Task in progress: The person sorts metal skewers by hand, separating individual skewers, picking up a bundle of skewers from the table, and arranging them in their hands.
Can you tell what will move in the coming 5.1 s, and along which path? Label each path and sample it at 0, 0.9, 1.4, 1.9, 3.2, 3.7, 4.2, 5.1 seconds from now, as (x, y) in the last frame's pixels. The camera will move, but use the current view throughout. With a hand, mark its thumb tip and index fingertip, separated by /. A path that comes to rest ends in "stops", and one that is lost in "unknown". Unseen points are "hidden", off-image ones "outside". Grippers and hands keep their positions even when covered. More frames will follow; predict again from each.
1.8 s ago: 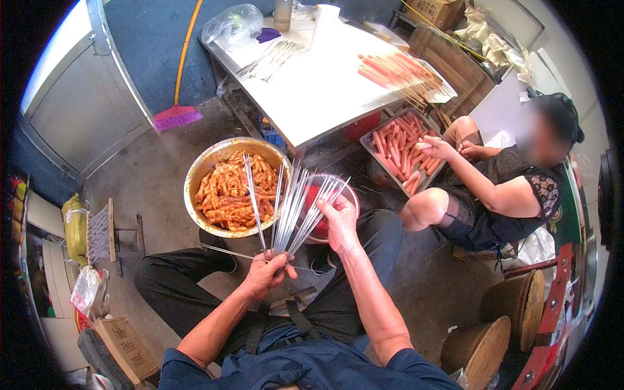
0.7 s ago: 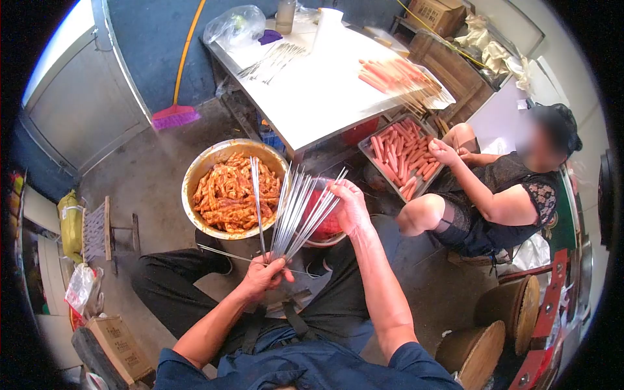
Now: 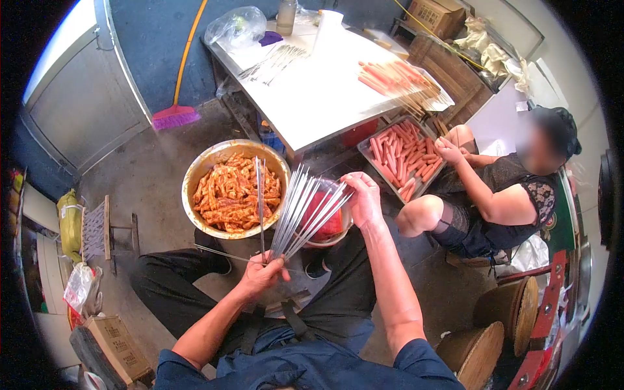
bundle of metal skewers: (291, 222) (276, 213) (279, 211) (288, 215) (294, 219) stops
metal skewer: (320, 218) (337, 180) (272, 249) hidden hidden hidden hidden hidden
left hand: (282, 260)/(285, 262) (273, 249)/(279, 252) (273, 248)/(280, 249) (278, 257)/(285, 257) (283, 261)/(290, 262) stops
right hand: (348, 178)/(349, 178) (402, 167)/(401, 174) (307, 246)/(305, 245) (311, 232)/(304, 227) (314, 232)/(306, 226) (324, 207)/(324, 202) stops

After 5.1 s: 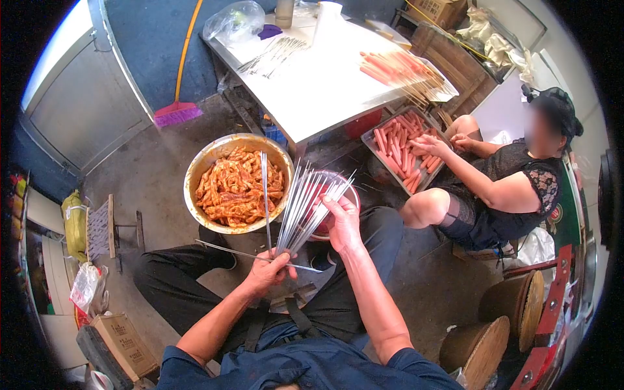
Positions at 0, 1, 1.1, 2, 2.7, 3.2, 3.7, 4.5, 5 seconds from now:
bundle of metal skewers: (298, 216) (296, 218) (295, 218) (297, 218) (293, 212) (279, 209) (283, 210) (292, 215) (292, 215)
metal skewer: hidden hidden hidden (326, 211) (369, 159) (292, 207) (265, 254) hidden hidden
left hand: (287, 255)/(295, 257) (286, 253)/(292, 255) (287, 254)/(292, 256) (288, 255)/(294, 257) (284, 252)/(291, 254) (278, 245)/(285, 247) (279, 247)/(285, 248) (285, 254)/(292, 253) (284, 253)/(291, 253)
right hand: (326, 198)/(324, 194) (326, 199)/(323, 194) (327, 199)/(324, 195) (326, 201)/(325, 197) (398, 151)/(398, 152) (339, 202)/(337, 202) (304, 242)/(304, 240) (324, 196)/(312, 194) (311, 214)/(297, 220)

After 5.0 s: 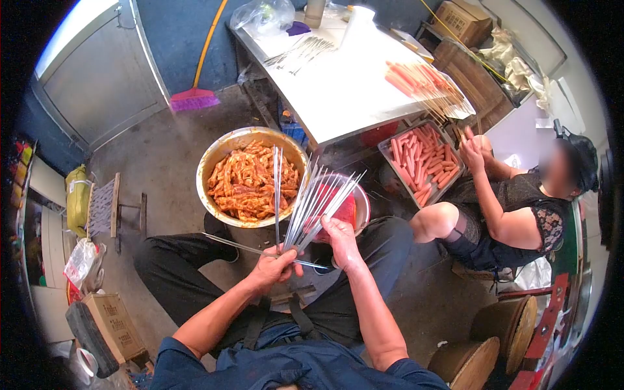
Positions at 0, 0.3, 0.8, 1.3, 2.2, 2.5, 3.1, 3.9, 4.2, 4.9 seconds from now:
bundle of metal skewers: (307, 215) (306, 216) (307, 217) (314, 224) (316, 226) (316, 225) (319, 226) (290, 210) (285, 207) (292, 210)
few metal skewers: hidden hidden hidden hidden hidden hidden (338, 214) (374, 158) (295, 216) (279, 241)
left hand: (295, 252)/(301, 254) (295, 252)/(301, 255) (295, 253)/(300, 253) (301, 260)/(305, 262) (301, 261)/(306, 263) (302, 261)/(306, 263) (303, 262)/(307, 263) (285, 241)/(292, 243) (284, 239)/(292, 240) (290, 246)/(297, 245)
right hand: (326, 216)/(311, 221) (320, 224)/(305, 229) (332, 213)/(321, 208) (339, 199)/(338, 194) (339, 201)/(339, 200) (339, 202)/(341, 200) (359, 185)/(360, 188) (415, 178)/(412, 182) (336, 210)/(335, 211) (324, 235)/(324, 235)

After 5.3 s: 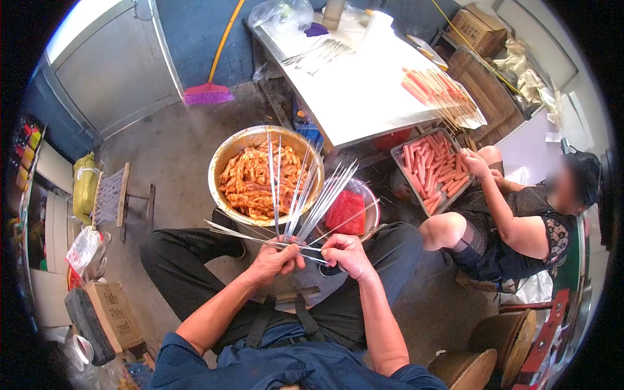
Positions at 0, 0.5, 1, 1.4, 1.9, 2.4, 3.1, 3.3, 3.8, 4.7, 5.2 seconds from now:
bundle of metal skewers: (307, 212) (306, 214) (310, 221) (314, 220) (325, 228) (325, 230) (324, 229) (324, 229) (324, 230) (328, 230) (311, 217)
metal skewer: hidden hidden hidden hidden hidden hidden hidden hidden hidden (360, 204) (393, 163)
left hand: (298, 246)/(301, 245) (299, 247)/(304, 248) (305, 254)/(310, 255) (305, 255)/(312, 256) (308, 263)/(318, 264) (310, 264)/(317, 264) (309, 262)/(315, 262) (309, 262)/(315, 261) (309, 263)/(315, 261) (310, 263)/(316, 263) (300, 249)/(309, 251)
right hand: (325, 251)/(326, 252) (335, 228)/(331, 226) (321, 241)/(319, 243) (324, 237)/(319, 233) (348, 206)/(345, 199) (350, 205)/(349, 204) (344, 204)/(344, 202) (347, 204)/(346, 200) (343, 203)/(344, 201) (383, 182)/(383, 181) (430, 188)/(427, 189)

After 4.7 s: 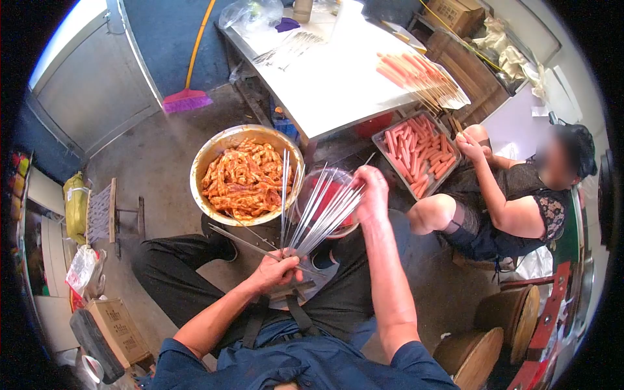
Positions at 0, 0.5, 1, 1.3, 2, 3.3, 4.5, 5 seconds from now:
bundle of metal skewers: (311, 224) (293, 212) (289, 211) (290, 212) (297, 215) (298, 217) (292, 214) (289, 212)
metal skewer: (341, 195) (371, 150) (267, 248) (268, 250) (268, 255) hidden hidden hidden
metal skewer: hidden hidden hidden hidden hidden (351, 172) (271, 249) hidden
left hand: (296, 259)/(303, 258) (285, 246)/(294, 247) (284, 246)/(293, 246) (285, 247)/(293, 246) (290, 250)/(296, 248) (290, 249)/(296, 250) (286, 242)/(289, 245) (284, 244)/(289, 246)
right hand: (363, 170)/(362, 169) (413, 172)/(410, 173) (310, 232)/(309, 230) (314, 235)/(313, 233) (329, 203)/(329, 202) (368, 157)/(369, 162) (313, 239)/(312, 237) (316, 227)/(320, 232)

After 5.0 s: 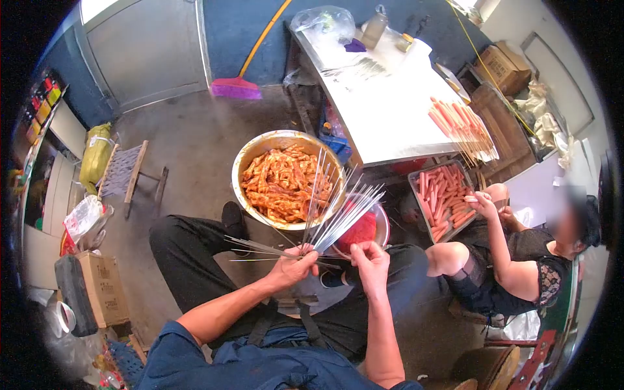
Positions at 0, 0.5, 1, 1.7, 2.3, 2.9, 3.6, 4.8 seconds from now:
bundle of metal skewers: (329, 226) (331, 239) (332, 241) (334, 243) (338, 238) (330, 229) (325, 222) (306, 218)
few metal skewers: hidden hidden hidden hidden (372, 208) (386, 212) (321, 240) hidden
left hand: (317, 255)/(320, 257) (322, 264)/(319, 270) (322, 267)/(321, 271) (324, 266)/(322, 272) (324, 261)/(323, 268) (317, 253)/(323, 256) (315, 249)/(320, 249) (303, 239)/(305, 251)
right hand: (351, 246)/(353, 251) (345, 208)/(352, 202) (345, 209)/(347, 207) (352, 207)/(350, 211) (387, 190)/(387, 196) (425, 209)/(421, 211) (365, 236)/(364, 237) (324, 267)/(318, 267)

